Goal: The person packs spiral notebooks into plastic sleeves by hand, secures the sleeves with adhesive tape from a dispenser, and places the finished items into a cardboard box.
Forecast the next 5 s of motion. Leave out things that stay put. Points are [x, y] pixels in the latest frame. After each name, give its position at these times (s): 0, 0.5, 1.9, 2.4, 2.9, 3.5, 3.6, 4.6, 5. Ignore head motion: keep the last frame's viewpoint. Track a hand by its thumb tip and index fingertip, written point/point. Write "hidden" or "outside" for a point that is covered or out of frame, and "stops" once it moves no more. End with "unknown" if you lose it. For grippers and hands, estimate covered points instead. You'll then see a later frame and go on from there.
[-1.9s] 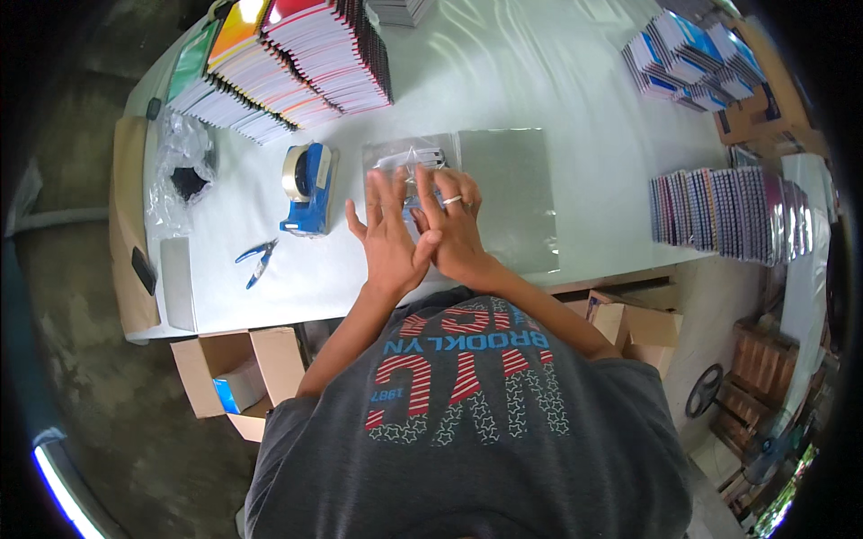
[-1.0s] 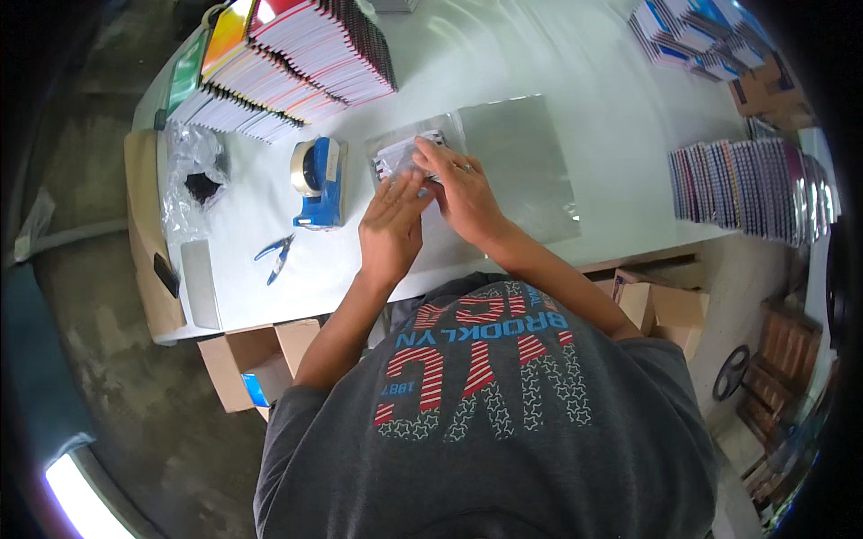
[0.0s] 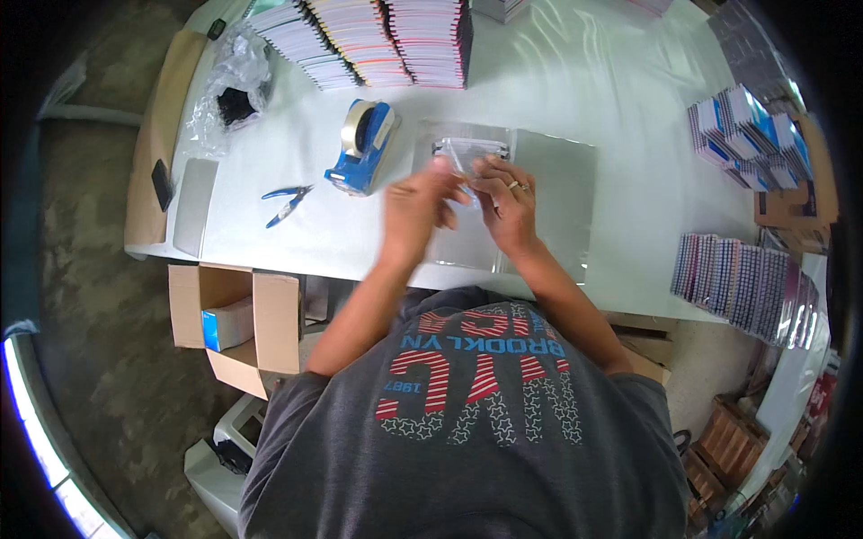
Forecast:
plastic-wrapped purple notebook bundle: [469, 164] [463, 168] [659, 252] stops
stack of blue spiral notebooks: [748, 117] [748, 117] [748, 117] [753, 124] [720, 103] [486, 215] [484, 216] [504, 194] [501, 194]
left hand: [446, 160]/[460, 186] [441, 199]/[422, 210] [443, 230]/[424, 188] [439, 232]/[421, 192] [447, 204]/[422, 171] [479, 242]/[467, 190] [479, 245]/[472, 203] [485, 181]/[444, 166] [485, 193]/[465, 157]
right hand: [478, 185]/[478, 184] [471, 196]/[459, 164] [638, 265]/[670, 266] [754, 116]/[737, 107] [719, 126]/[705, 120] [471, 245]/[504, 187] [472, 241]/[507, 192] [516, 186]/[551, 183] [520, 195]/[539, 171]

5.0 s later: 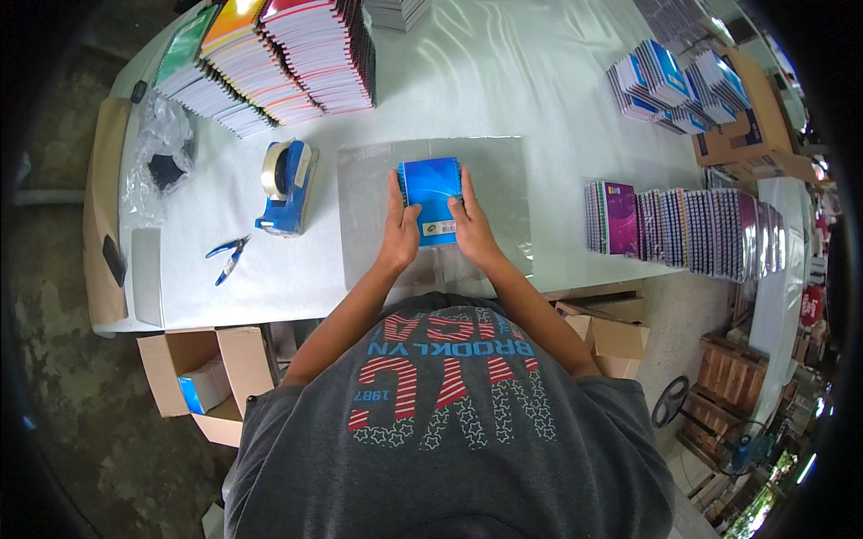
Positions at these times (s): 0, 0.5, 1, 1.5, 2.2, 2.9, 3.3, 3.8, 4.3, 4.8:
left hand: [415, 203]/[390, 172] [371, 209]/[338, 194] [373, 215]/[359, 193] [375, 212]/[347, 187] [375, 215]/[361, 200] [383, 239]/[377, 248] [437, 221]/[427, 224] [427, 217]/[412, 173] [428, 294]/[442, 260] [281, 205]/[274, 196]
right hand: [450, 197]/[466, 168] [496, 210]/[508, 190] [500, 210]/[510, 189] [502, 207]/[517, 189] [503, 206]/[515, 188] [490, 219]/[495, 218] [447, 203]/[442, 209] [421, 219]/[428, 212] [426, 229]/[434, 232] [440, 231]/[435, 226]

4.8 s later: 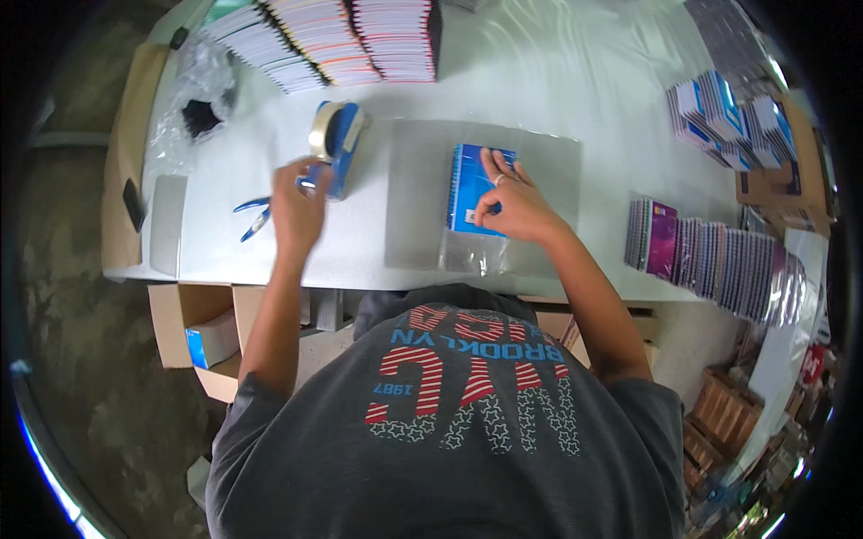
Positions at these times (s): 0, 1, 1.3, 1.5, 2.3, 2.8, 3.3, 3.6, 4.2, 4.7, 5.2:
stack of blue spiral notebooks: [481, 190] [476, 189] [481, 189] [488, 163] [484, 167] [478, 164] [484, 163] [481, 164] [476, 165] [485, 170] [482, 170]
clear plastic wrapping sheet: [480, 201] [475, 194] [481, 193] [485, 171] [480, 174] [474, 171] [481, 175] [479, 175] [473, 171] [478, 179] [471, 171]
blue tape dispenser: [333, 147] [333, 147] [333, 147] [333, 147] [333, 147] [333, 147] [329, 152] [325, 164] stops
left hand: [322, 170]/[315, 161] [445, 183]/[413, 177] [476, 178]/[454, 141] [476, 168]/[459, 125] [496, 121]/[480, 83] [472, 189]/[490, 175] [303, 167]/[309, 176] [283, 208]/[297, 218] [487, 178]/[481, 208] [471, 228]/[450, 243] [500, 221]/[495, 226]
right hand: [485, 220]/[480, 213] [474, 218]/[475, 160] [484, 187]/[521, 155] [493, 166]/[525, 131] [487, 190]/[486, 158] [495, 183]/[511, 161] [488, 184]/[496, 164] [489, 183]/[498, 165] [487, 189]/[501, 166] [499, 173]/[511, 123] [435, 155]/[459, 101]

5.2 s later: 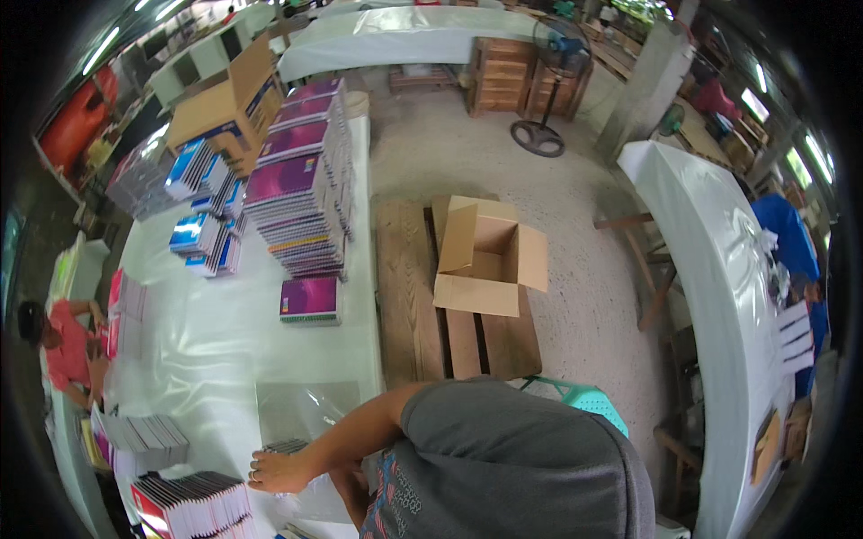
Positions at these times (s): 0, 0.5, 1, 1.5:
stack of blue spiral notebooks: [287, 462] [279, 482] [281, 497] [277, 490]
clear plastic wrapping sheet: [293, 466] [291, 481] [292, 496] [285, 490]
left hand: [323, 447]/[333, 443] [275, 494]/[256, 492] [253, 515]/[263, 502] outside
right hand: [287, 491]/[241, 479] [291, 492]/[254, 464] [271, 501]/[269, 502] [290, 473]/[248, 442]

